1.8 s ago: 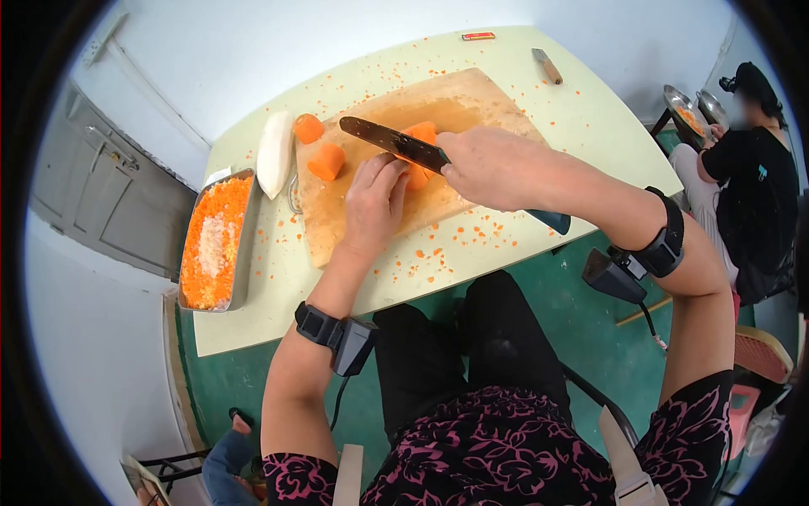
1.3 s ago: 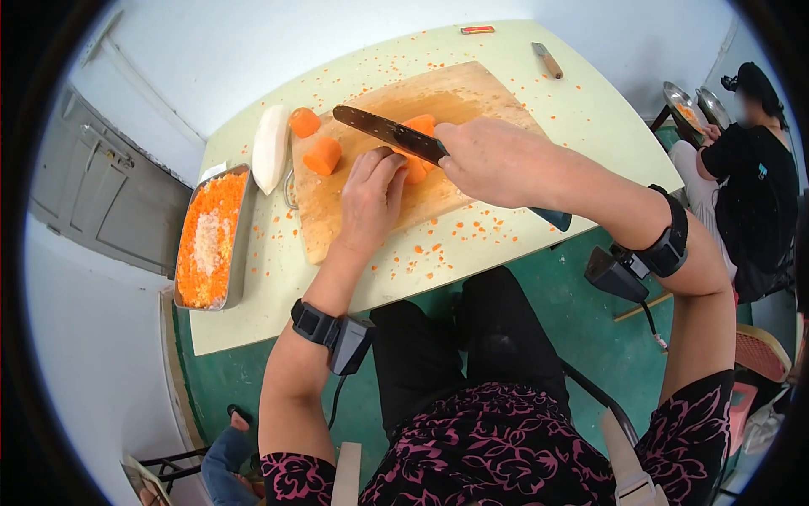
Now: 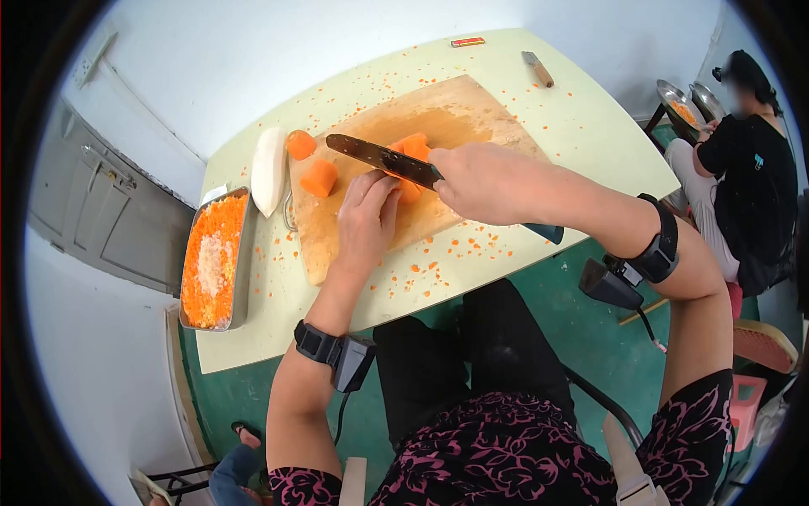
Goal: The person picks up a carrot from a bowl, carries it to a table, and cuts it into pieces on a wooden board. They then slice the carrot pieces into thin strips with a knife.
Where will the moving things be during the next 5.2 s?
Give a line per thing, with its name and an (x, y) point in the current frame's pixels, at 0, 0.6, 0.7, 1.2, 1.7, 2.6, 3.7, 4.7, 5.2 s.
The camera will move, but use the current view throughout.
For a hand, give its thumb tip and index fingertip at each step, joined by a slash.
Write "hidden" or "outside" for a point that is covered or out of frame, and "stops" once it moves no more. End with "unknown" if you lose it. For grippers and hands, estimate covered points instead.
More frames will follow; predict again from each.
large black kitchen knife: (417, 172) (419, 174) (420, 172) (419, 175) (414, 177) (416, 174) (405, 160) (404, 170) (403, 167)
right hand: (443, 184)/(459, 183) (450, 184)/(464, 190) (452, 184)/(465, 189) (455, 183)/(462, 192) (449, 186)/(454, 195) (436, 187)/(443, 192) (431, 173)/(433, 175) stops

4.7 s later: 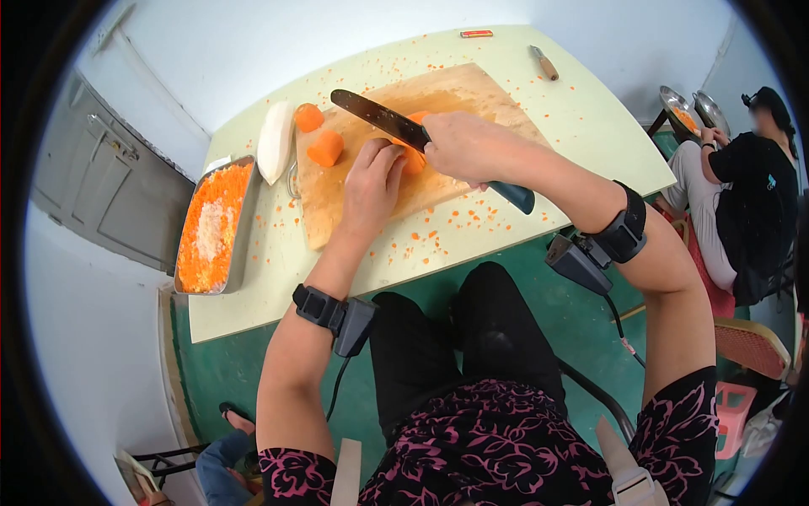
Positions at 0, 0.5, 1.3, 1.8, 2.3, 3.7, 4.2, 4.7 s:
large black kitchen knife: (412, 135) (411, 134) (422, 139) (418, 139) (420, 142) (417, 147) (417, 151) (413, 126)
right hand: (438, 145)/(441, 151) (442, 144)/(439, 147) (441, 152)/(451, 153) (438, 146)/(451, 151) (444, 153)/(457, 158) (447, 158)/(455, 165) (443, 165)/(454, 175) (440, 136)/(443, 144)

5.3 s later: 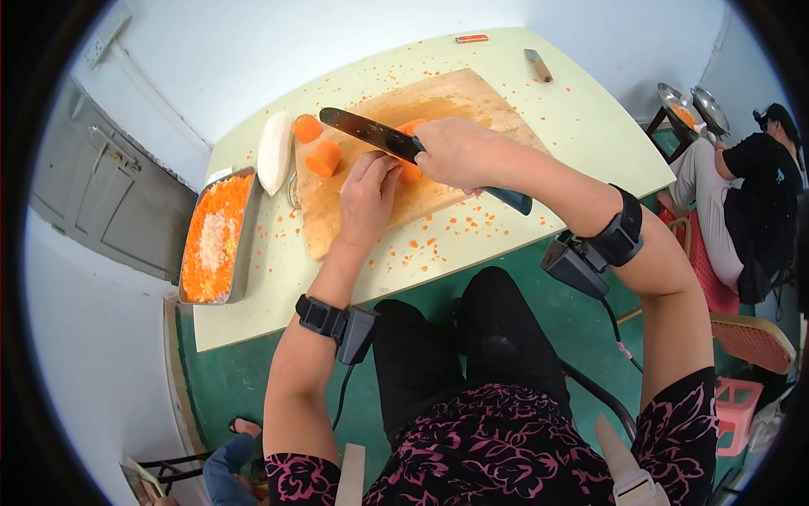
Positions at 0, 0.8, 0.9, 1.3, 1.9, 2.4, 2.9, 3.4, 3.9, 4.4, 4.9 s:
right hand: (427, 156)/(439, 161) (426, 166)/(437, 175) (425, 166)/(433, 171) (431, 173)/(441, 182) (427, 148)/(438, 154) (426, 159)/(438, 167) (426, 160)/(436, 173) (427, 161)/(437, 170) (428, 159)/(439, 165) (429, 159)/(431, 168) (434, 164)/(438, 171)

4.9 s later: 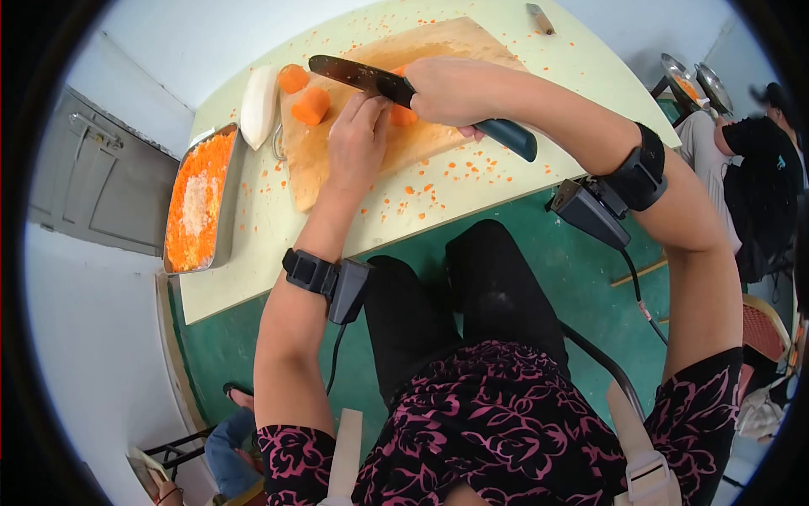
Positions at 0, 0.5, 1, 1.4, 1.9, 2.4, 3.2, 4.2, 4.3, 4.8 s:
large black kitchen knife: (398, 90) (410, 107) (430, 82) (504, 59) (492, 60) stops
peeled carrot piece: (386, 109) (388, 113) (389, 116) (390, 106) (376, 93) (388, 95) (394, 83) (331, 59) (321, 65) (342, 59)
stack of carrot slices: (402, 115) (402, 115) (402, 115) (402, 115) (402, 115) (407, 102) (407, 107) (369, 133) stops
left hand: (384, 108)/(384, 104) (387, 111)/(389, 106) (397, 113)/(392, 97) (398, 116)/(388, 97) (383, 99)/(383, 95) (405, 104)/(384, 91) (408, 92)/(386, 83) (329, 62)/(321, 61) (319, 64)/(311, 64) (351, 58)/(342, 50)
right hand: (434, 100)/(437, 109) (433, 117)/(446, 125) (438, 94)/(445, 104) (502, 68)/(507, 78) (490, 75)/(492, 83) stops

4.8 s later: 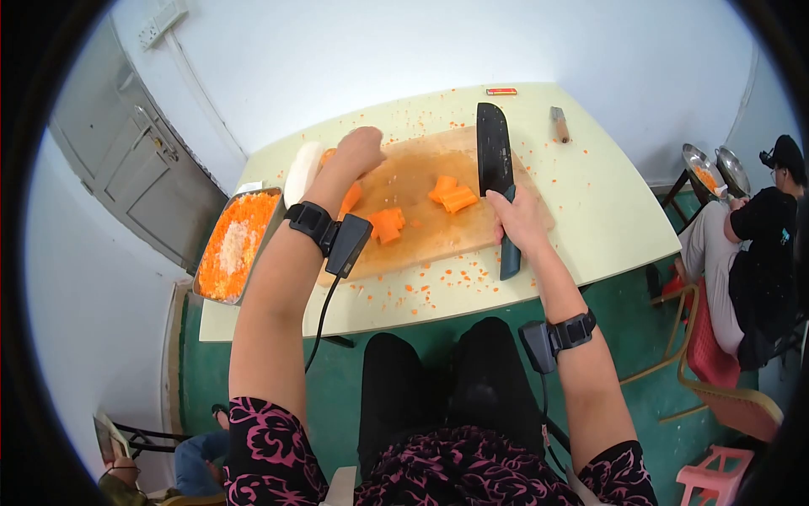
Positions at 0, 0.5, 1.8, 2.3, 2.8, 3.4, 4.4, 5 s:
large black kitchen knife: (497, 176) (499, 176) (498, 180) (493, 182) (493, 182) (493, 185) (481, 229) (474, 211)
peeled carrot piece: (375, 157) (359, 166) stops
stack of carrot slices: (453, 195) (456, 203) (434, 216) (433, 216) (438, 219) (438, 219) (437, 223) (432, 213)
left hand: (383, 157)/(378, 147) (449, 202)/(454, 188) (424, 230)/(428, 198) (423, 230)/(435, 199) (428, 233)/(440, 204) (426, 232)/(443, 205) (447, 252)/(432, 231) (432, 230)/(413, 207)
right hand: (490, 192)/(496, 200) (491, 191)/(497, 199) (491, 194)/(498, 201) (488, 197)/(492, 203) (486, 197)/(494, 203) (485, 196)/(494, 201) (495, 243)/(497, 243) (486, 224)/(489, 225)

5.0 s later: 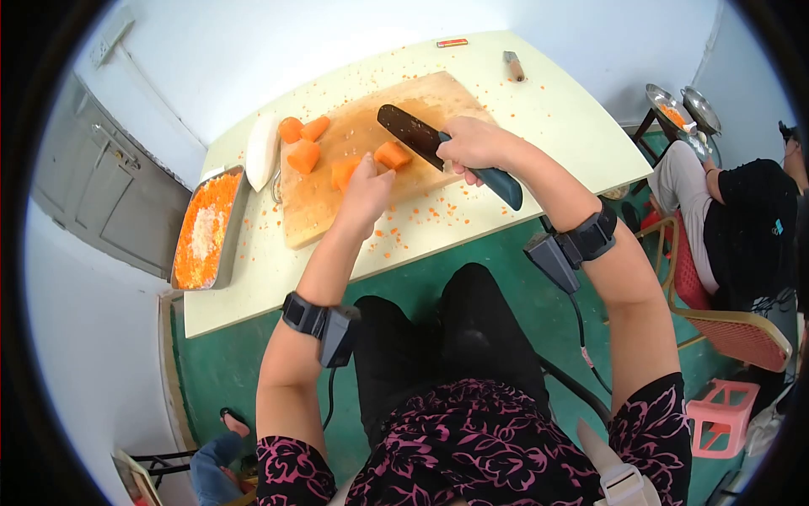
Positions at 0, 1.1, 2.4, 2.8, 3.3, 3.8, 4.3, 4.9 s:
large black kitchen knife: (432, 145) (421, 146) (402, 145) (405, 148) (413, 152) (417, 153) (418, 154) (421, 130)
left hand: (394, 171)/(372, 155) (388, 167)/(392, 156) stops
right hand: (446, 156)/(450, 158) (436, 153)/(442, 159) (420, 153)/(430, 160) (423, 158)/(433, 166) (431, 165)/(441, 173) (433, 166)/(443, 173) (434, 165)/(445, 171) (435, 143)/(447, 151)

